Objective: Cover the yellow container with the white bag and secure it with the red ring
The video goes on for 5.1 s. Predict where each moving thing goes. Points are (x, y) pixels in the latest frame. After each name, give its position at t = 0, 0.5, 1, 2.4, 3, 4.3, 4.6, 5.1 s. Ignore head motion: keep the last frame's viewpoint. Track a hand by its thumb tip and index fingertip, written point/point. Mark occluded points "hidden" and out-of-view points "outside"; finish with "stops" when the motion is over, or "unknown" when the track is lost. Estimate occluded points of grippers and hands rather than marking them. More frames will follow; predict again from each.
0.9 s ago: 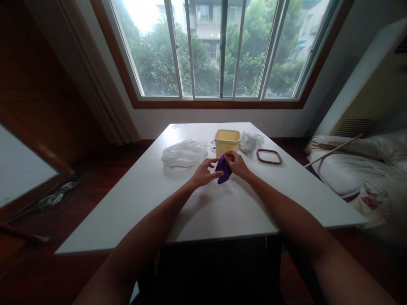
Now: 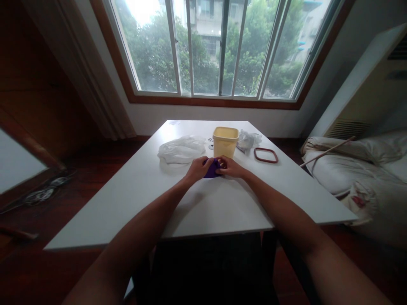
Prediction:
yellow plastic container: (225, 141) (225, 141) (225, 141) (225, 141) (221, 143) (211, 153) (213, 154) (215, 157)
purple cloth: (212, 169) (220, 164) (223, 164) (221, 158) (227, 161) (239, 151) (246, 152) (236, 154)
left hand: (213, 158)/(209, 167) (217, 166)/(209, 169) (216, 159)/(214, 163) (214, 160)/(212, 164) (211, 161)/(201, 144) (207, 168)/(200, 138) (209, 169)/(204, 140) (212, 170)/(208, 144)
right hand: (216, 171)/(214, 161) (222, 154)/(223, 157) (223, 150)/(224, 157) (228, 150)/(227, 149) (228, 153)/(228, 153) (243, 145)/(243, 150) (247, 144)/(249, 150) (237, 144)/(241, 151)

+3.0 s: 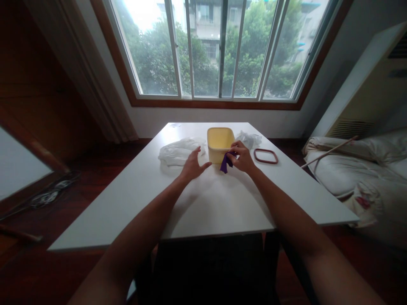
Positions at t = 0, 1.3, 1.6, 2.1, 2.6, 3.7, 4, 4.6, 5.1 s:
yellow plastic container: (220, 145) (210, 155) (212, 156) (214, 159) (215, 160) (221, 166) (221, 165) (217, 158) (218, 160)
purple cloth: (226, 163) (238, 152) (245, 154) (235, 156) (230, 159) hidden hidden (213, 172) (211, 170)
left hand: (211, 163)/(201, 147) (207, 170)/(199, 140) (209, 171)/(204, 143) (212, 172)/(207, 146) (213, 172)/(210, 148) (220, 180)/(220, 155) (219, 178)/(219, 153) (214, 172)/(207, 146) (211, 170)/(209, 147)
right hand: (228, 155)/(227, 155) (243, 147)/(242, 152) (246, 146)/(249, 152) (236, 146)/(240, 153) (229, 148)/(232, 154) (213, 178)/(210, 175) (213, 177)/(209, 173) (218, 175)/(212, 177) (210, 173)/(208, 175)

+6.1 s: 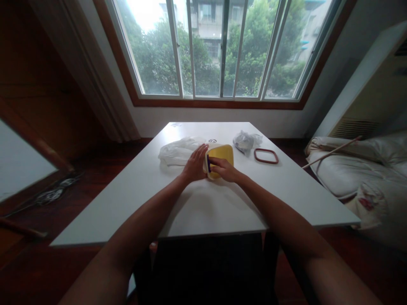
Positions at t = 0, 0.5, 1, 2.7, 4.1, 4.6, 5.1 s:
purple cloth: (209, 164) (208, 162) (212, 171) (220, 153) (219, 150) (215, 161) (221, 153)
left hand: (212, 169)/(208, 148) (212, 167)/(204, 146) (211, 166)/(208, 147) (218, 171)/(212, 146) (217, 170)/(211, 145) (216, 171)/(212, 146) (213, 173)/(221, 153)
right hand: (211, 168)/(203, 164) (204, 170)/(206, 172) (202, 179)/(207, 174) (234, 140)/(216, 142) (219, 147)/(215, 146) (219, 149)/(217, 149) (213, 173)/(211, 173)

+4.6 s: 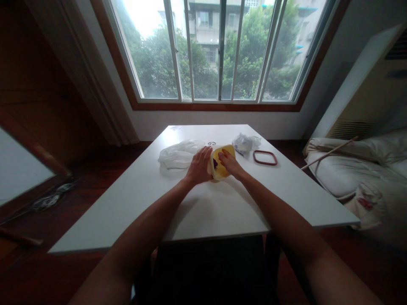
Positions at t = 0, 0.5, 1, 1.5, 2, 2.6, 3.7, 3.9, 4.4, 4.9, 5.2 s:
yellow plastic container: (219, 162) (222, 167) (213, 157) (214, 161) (216, 162) (218, 162) (212, 156) (211, 155) (215, 162) (216, 160) (219, 165)
purple cloth: (216, 164) (221, 156) (227, 147) (218, 159) (223, 154) (222, 154) (211, 167) (210, 167) (215, 176) (213, 170) (216, 178)
left hand: (216, 173)/(212, 148) (214, 175)/(221, 155) (210, 169)/(202, 144) (211, 172)/(212, 148) unknown
right hand: (219, 152)/(217, 151) (214, 175)/(211, 176) (235, 143)/(232, 139) (220, 164)/(218, 162) (215, 167)/(214, 161) (213, 165)/(216, 161) (213, 165)/(216, 172) (213, 164)/(215, 171) (215, 170)/(211, 175) (217, 172)/(218, 174) (215, 178)/(210, 178)

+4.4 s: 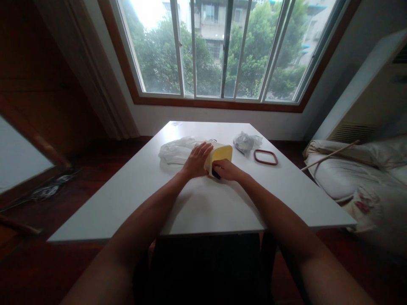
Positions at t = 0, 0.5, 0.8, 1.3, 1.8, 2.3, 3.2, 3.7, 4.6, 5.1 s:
yellow plastic container: (216, 159) (218, 156) (221, 162) (218, 159) (214, 155) (214, 153) (213, 153) (215, 150) stops
purple cloth: (216, 173) (214, 167) (216, 175) (215, 174) (213, 169) (210, 165) (208, 158) (224, 147) (242, 155) (248, 157)
left hand: (210, 167)/(212, 146) (213, 168)/(209, 143) (213, 168)/(217, 149) (214, 169)/(213, 147) (215, 169)/(209, 143) (214, 168)/(207, 142) (215, 168)/(205, 143) (212, 167)/(201, 139) stops
right hand: (215, 167)/(211, 172) (217, 169)/(218, 171) (215, 175)/(209, 175) (218, 173)/(211, 176) (220, 170)/(215, 172) (219, 169)/(209, 171) (213, 168)/(205, 160) (230, 148)/(226, 145) (239, 158)/(239, 152) (220, 168)/(221, 158)

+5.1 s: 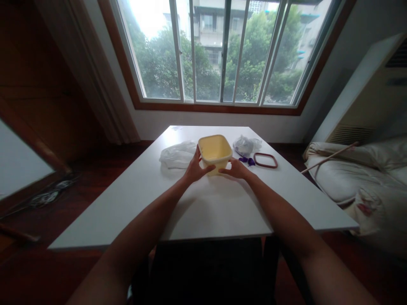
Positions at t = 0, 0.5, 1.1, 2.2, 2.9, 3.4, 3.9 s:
yellow plastic container: (214, 154) (216, 153) (216, 143) stops
white plastic bag: (178, 156) (178, 156) (178, 156) (202, 162) (221, 157) (216, 159) (213, 159)
left hand: (214, 167)/(200, 144) (208, 162)/(205, 154) (206, 168)/(204, 159) (214, 175)/(214, 156) (192, 168)/(192, 160) (185, 151)/(188, 155) (184, 145)/(188, 150)
right hand: (220, 171)/(221, 162) (222, 164)/(226, 158) (221, 168)/(220, 164) (227, 158)/(227, 161) (250, 142)/(249, 144) (248, 146)/(248, 150) (245, 149)/(245, 150)

